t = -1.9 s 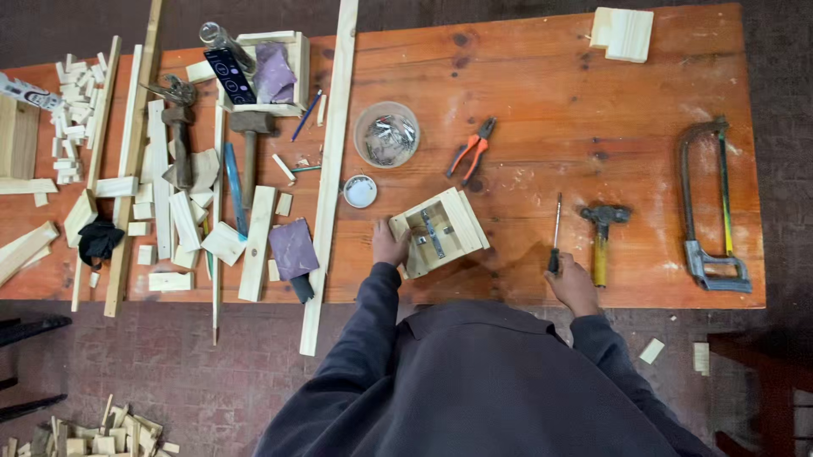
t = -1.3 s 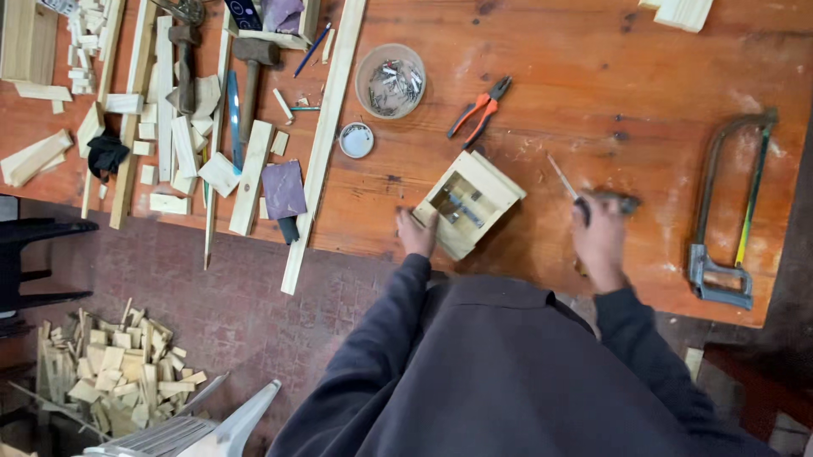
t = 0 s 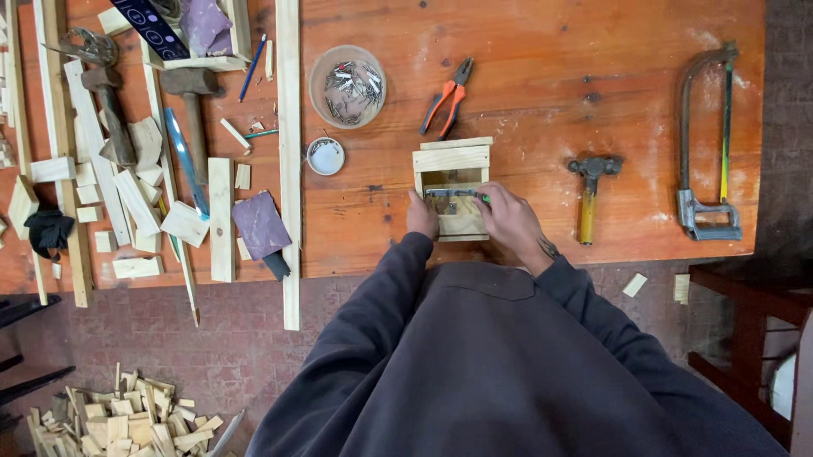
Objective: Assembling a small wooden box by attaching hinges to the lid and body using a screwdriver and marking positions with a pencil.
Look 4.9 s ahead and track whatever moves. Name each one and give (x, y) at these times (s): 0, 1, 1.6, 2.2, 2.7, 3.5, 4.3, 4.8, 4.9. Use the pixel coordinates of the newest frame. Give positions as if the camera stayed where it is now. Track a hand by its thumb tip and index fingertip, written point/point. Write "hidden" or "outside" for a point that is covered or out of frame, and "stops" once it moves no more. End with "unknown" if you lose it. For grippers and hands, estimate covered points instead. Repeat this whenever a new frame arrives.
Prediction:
screwdriver with black and green handle: (470, 194) (461, 198) (458, 200) (456, 198) (464, 195) (461, 188) (498, 201) (456, 192) (453, 192)
left hand: (429, 199)/(417, 190) (430, 207)/(414, 191) (431, 208)/(414, 191) (439, 205)/(424, 175) (448, 207)/(447, 198) (458, 202)/(457, 196) (346, 162)/(343, 162) (414, 199)/(401, 171) (436, 210)/(410, 177)
right hand: (475, 201)/(479, 191) (477, 198)/(481, 200) (454, 190)/(488, 195) (469, 200)/(461, 191) (478, 197)/(482, 198) (469, 209)/(455, 193) (503, 198)/(516, 183) (456, 194)/(466, 183) (453, 195)/(462, 185)

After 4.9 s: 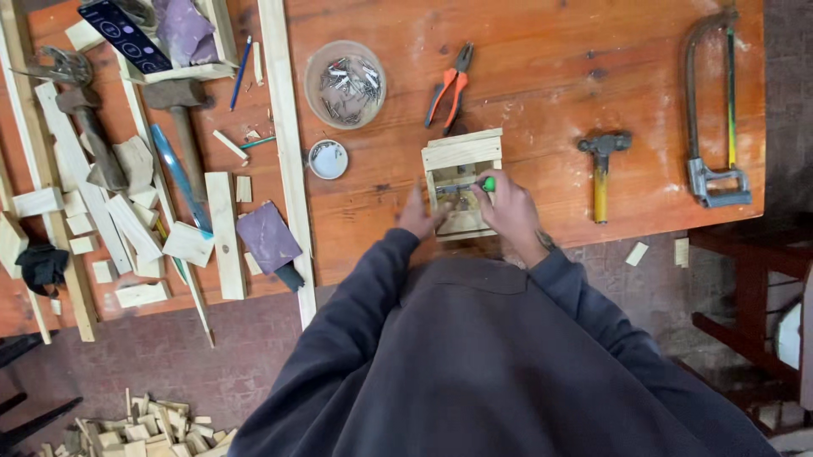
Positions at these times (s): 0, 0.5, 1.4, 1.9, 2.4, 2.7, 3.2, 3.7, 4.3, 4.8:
screwdriver with black and green handle: (474, 187) (480, 186) (448, 198) (473, 187) (564, 182) (581, 184) (466, 191) (460, 188) (450, 194) (448, 194)
left hand: (450, 205)/(419, 173) (447, 201)/(423, 176) (443, 207)/(422, 179) (464, 194)/(456, 189) (459, 187)/(460, 190) (400, 173)/(400, 173) (419, 188)/(410, 161) (401, 196)/(396, 174) (348, 173)/(346, 180) (348, 181)/(345, 184)
right hand: (474, 189)/(483, 178) (478, 187)/(489, 180) (459, 199)/(459, 200) (483, 205)/(477, 196) (575, 184)/(576, 182) (585, 191)/(615, 176) (464, 198)/(471, 186) (456, 192)/(467, 185) (444, 200)/(465, 211) (447, 196)/(467, 207)

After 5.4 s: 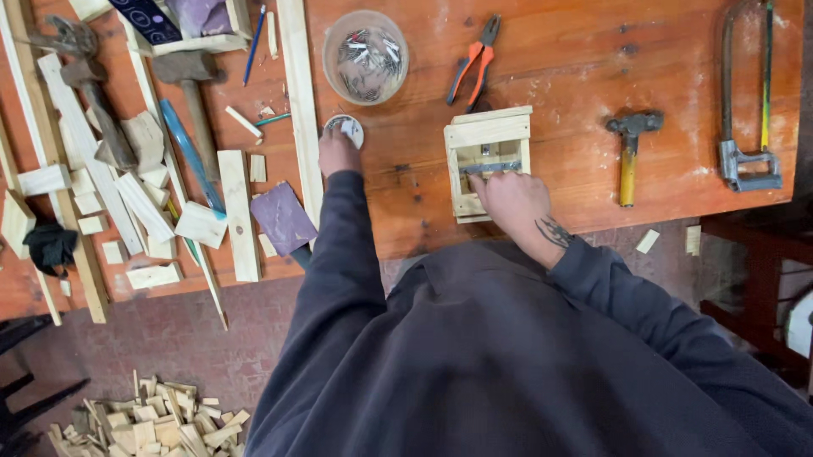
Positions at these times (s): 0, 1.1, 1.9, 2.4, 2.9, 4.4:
screwdriver with black and green handle: (476, 176) (466, 183) (464, 181) (476, 177) (488, 172) (600, 173)
left hand: (343, 136)/(340, 125) (465, 187)/(444, 164) (462, 188)/(442, 165) (468, 186)/(467, 162) (466, 174)/(463, 176) (472, 170)/(468, 161)
right hand: (474, 180)/(500, 193) (480, 199)/(474, 192) (485, 204)/(471, 193) (484, 188)/(479, 181) (498, 187)/(483, 175) (608, 169)/(622, 148)

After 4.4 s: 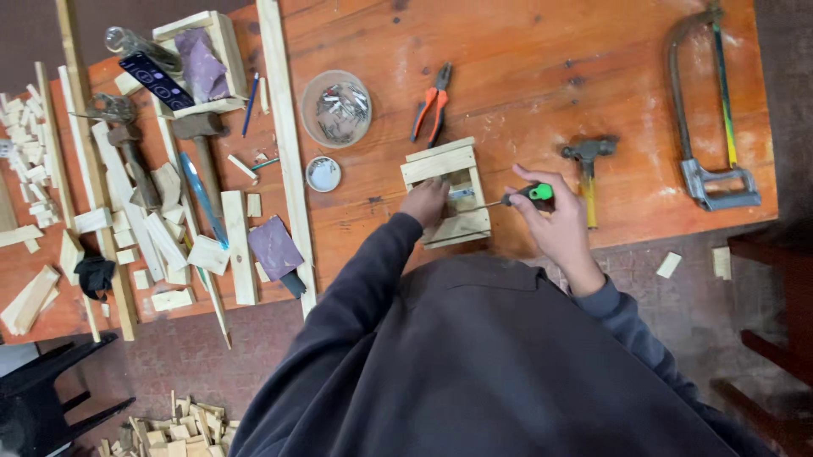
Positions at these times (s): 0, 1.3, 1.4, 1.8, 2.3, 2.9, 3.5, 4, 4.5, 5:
screwdriver with black and green handle: (506, 199) (470, 194) (472, 195) (472, 196) (479, 194) (466, 198) (465, 192) stops
left hand: (445, 199)/(441, 191) (407, 208)/(400, 202) (425, 209)/(416, 197) (450, 212)/(439, 205) (458, 217)/(447, 200) (457, 214)/(450, 195) (468, 197)/(475, 185) (463, 193)/(472, 182) (461, 199)/(463, 196) (466, 201)/(468, 189)
right hand: (512, 196)/(522, 177) (467, 196)/(472, 189) (469, 198)/(474, 190) (468, 200)/(475, 191) (474, 194)/(496, 197) (472, 209)/(469, 212) (472, 204)/(476, 204) (470, 197)/(486, 195) (457, 202)/(450, 197) (458, 203)/(460, 182)

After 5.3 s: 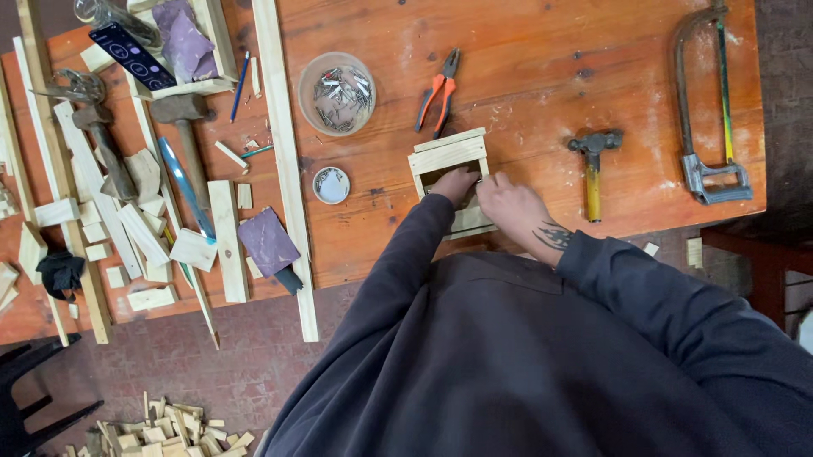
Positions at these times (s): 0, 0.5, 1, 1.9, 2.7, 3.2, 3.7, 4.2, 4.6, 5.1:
screwdriver with black and green handle: (479, 182) (481, 186) (482, 190) (588, 191) (563, 179) (561, 174) (557, 182) (536, 185) (520, 168) (497, 188)
left hand: (468, 187)/(477, 175) (468, 185)/(472, 183) (471, 186)/(473, 177) (466, 187)/(463, 180) (324, 183)/(323, 183) (435, 186)/(428, 144) (438, 173)/(432, 145) (441, 178)/(424, 152) (439, 202)/(413, 187) (436, 206)/(420, 196)
right hand: (489, 192)/(492, 198) (485, 202)/(475, 200) (503, 204)/(497, 203) (608, 192)/(611, 194) (567, 176)/(581, 170) (568, 171)/(582, 167) (565, 190)/(580, 192) (539, 198)/(548, 198) (529, 190)/(542, 185) (486, 196)/(498, 179)

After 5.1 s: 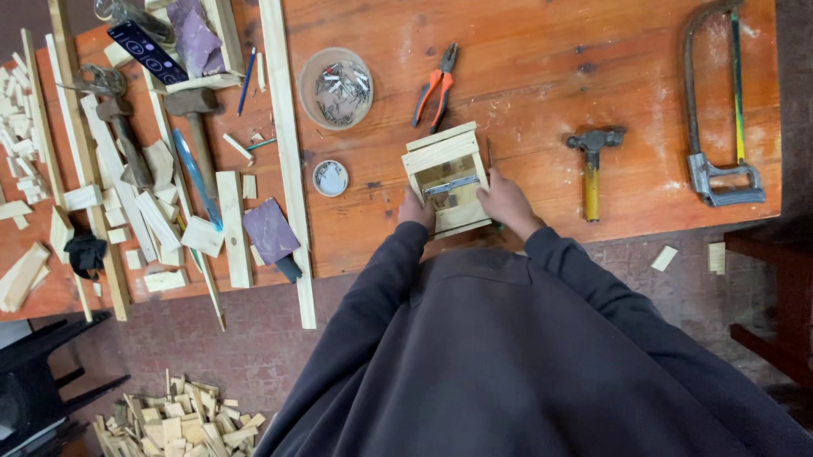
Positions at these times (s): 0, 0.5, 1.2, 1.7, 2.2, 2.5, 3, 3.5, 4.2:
screwdriver with black and green handle: (490, 159) (490, 159) (490, 159) (490, 159) (490, 159) (490, 159) (490, 159) (499, 193) (529, 166)
square wooden box frame with metal strips: (448, 184) (451, 186) (393, 194) (380, 197) (363, 176) (359, 179) stops
left hand: (431, 201)/(416, 191) (431, 201)/(419, 195) (385, 207)/(373, 195) (391, 199)/(383, 186) (363, 189)/(354, 181) (346, 183)/(340, 173) (346, 194)/(327, 179) (444, 190)/(445, 180) (444, 197)/(447, 189)
right hand: (474, 193)/(488, 176) (468, 194)/(493, 177) (398, 219)/(420, 186) (375, 212)/(391, 185) (356, 191)/(400, 172) (368, 188)/(396, 182) (436, 192)/(444, 189) (494, 213)/(509, 201) (515, 172)/(530, 156)

